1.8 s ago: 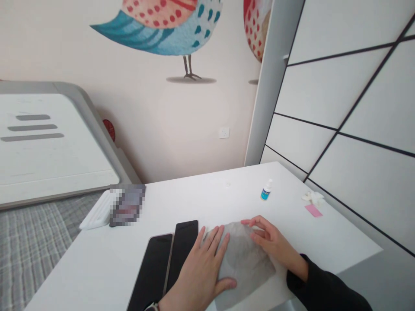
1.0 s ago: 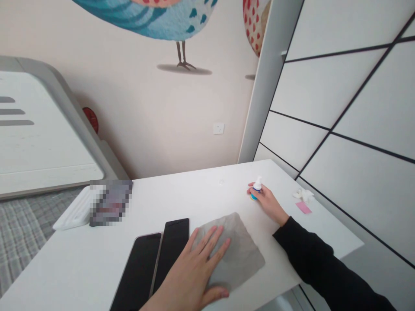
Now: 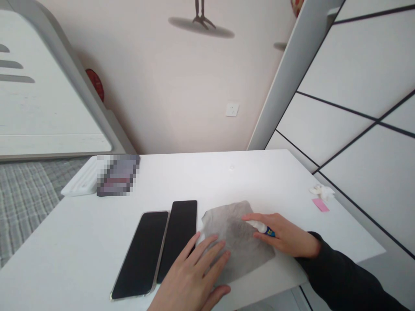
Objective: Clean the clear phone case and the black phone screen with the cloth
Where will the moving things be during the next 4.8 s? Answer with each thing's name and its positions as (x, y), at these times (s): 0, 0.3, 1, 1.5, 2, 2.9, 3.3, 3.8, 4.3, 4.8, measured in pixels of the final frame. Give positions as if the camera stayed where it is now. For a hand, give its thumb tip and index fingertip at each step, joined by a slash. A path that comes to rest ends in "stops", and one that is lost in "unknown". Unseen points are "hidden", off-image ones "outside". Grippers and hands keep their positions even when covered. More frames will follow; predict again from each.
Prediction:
gray cleaning cloth: (237, 238) (237, 238) (237, 238) (237, 238) (237, 234) (199, 255) (192, 216) (198, 204) (190, 244) (201, 226)
small spray bottle with blue label: (263, 228) (263, 227) (284, 172) (280, 174) stops
black phone without a case: (179, 236) (179, 236) (179, 236) (179, 236) (179, 236) (182, 220) (178, 249) (183, 235) (189, 219) (178, 256)
left hand: (223, 286)/(230, 256) (224, 285)/(231, 258) (182, 271)/(188, 245) (181, 284)/(187, 255) (195, 274)/(177, 241) (192, 265)/(171, 238) (189, 263)/(170, 234) (186, 265)/(164, 231) stops
right hand: (254, 236)/(241, 223) (254, 233)/(242, 221) (272, 173)/(276, 168) (264, 202)/(265, 191) (229, 221)/(243, 216) (205, 295)/(181, 250) (199, 268)/(183, 227) (201, 265)/(185, 222) (197, 297)/(179, 250) (203, 256)/(194, 237)

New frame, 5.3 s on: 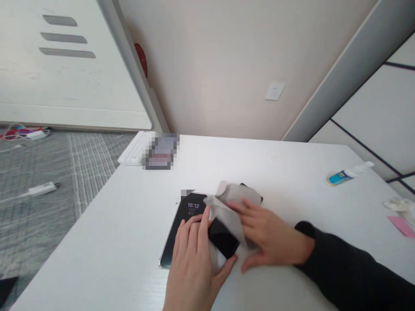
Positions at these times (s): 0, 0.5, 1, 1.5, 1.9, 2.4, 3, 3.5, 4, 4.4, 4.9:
gray cleaning cloth: (233, 212) (228, 222) (237, 201) (226, 225) (227, 219) (240, 192) (230, 224) (243, 190) (232, 219) (230, 225) (239, 196)
black phone without a case: (227, 233) (246, 192) (227, 231) (244, 196) (247, 195) (233, 223) (246, 195) (235, 222) (250, 196) (248, 200) (232, 229)
left hand: (226, 248)/(207, 211) (231, 248)/(207, 211) (231, 247)/(204, 210) (233, 248)/(205, 209) (232, 247)/(205, 210) (232, 247)/(206, 209) (232, 248)/(207, 210) (231, 246)/(205, 208) (233, 248)/(207, 209) stops
right hand: (241, 265)/(224, 216) (239, 266)/(221, 216) (236, 272)/(222, 211) (243, 280)/(219, 223) (244, 282)/(220, 221) (242, 253)/(228, 202) (248, 275)/(224, 226) (243, 249)/(229, 203) (246, 271)/(224, 217) (245, 281)/(222, 224) (242, 250)/(228, 205)

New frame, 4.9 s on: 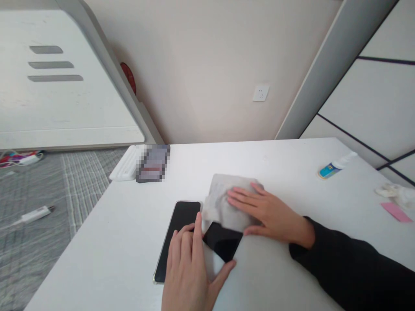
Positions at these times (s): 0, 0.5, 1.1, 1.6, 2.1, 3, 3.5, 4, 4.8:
gray cleaning cloth: (231, 201) (238, 215) (236, 200) (232, 227) (229, 226) (234, 225) (225, 218) (237, 199) (229, 237)
black phone without a case: (226, 236) (223, 241) (227, 234) (219, 250) (243, 194) (218, 250) (220, 248) (228, 230) (240, 204)
right hand: (239, 257)/(223, 212) (248, 270)/(226, 220) (245, 254)/(227, 212) (243, 279)/(220, 224) (258, 277)/(228, 234) (242, 277)/(222, 221) (241, 272)/(222, 220) (241, 263)/(225, 213) (243, 285)/(218, 231)

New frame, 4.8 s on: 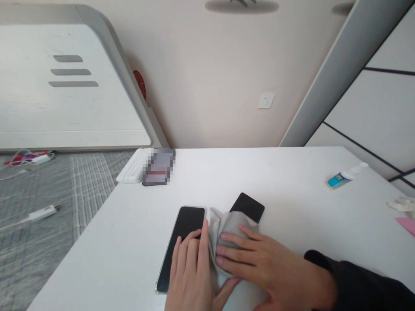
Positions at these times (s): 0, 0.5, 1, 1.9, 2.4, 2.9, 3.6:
gray cleaning cloth: (233, 246) (230, 221) (243, 220) (231, 240) (239, 206) (239, 227) (239, 222)
black phone without a case: (245, 211) (225, 254) (229, 246) (247, 208) (233, 241) (224, 253) (227, 250)
right hand: (248, 299)/(222, 239) (244, 277)/(225, 228) (246, 286)/(226, 225) (249, 294)/(223, 237) (247, 269)/(230, 217) (253, 284)/(229, 228) (253, 277)/(230, 226)

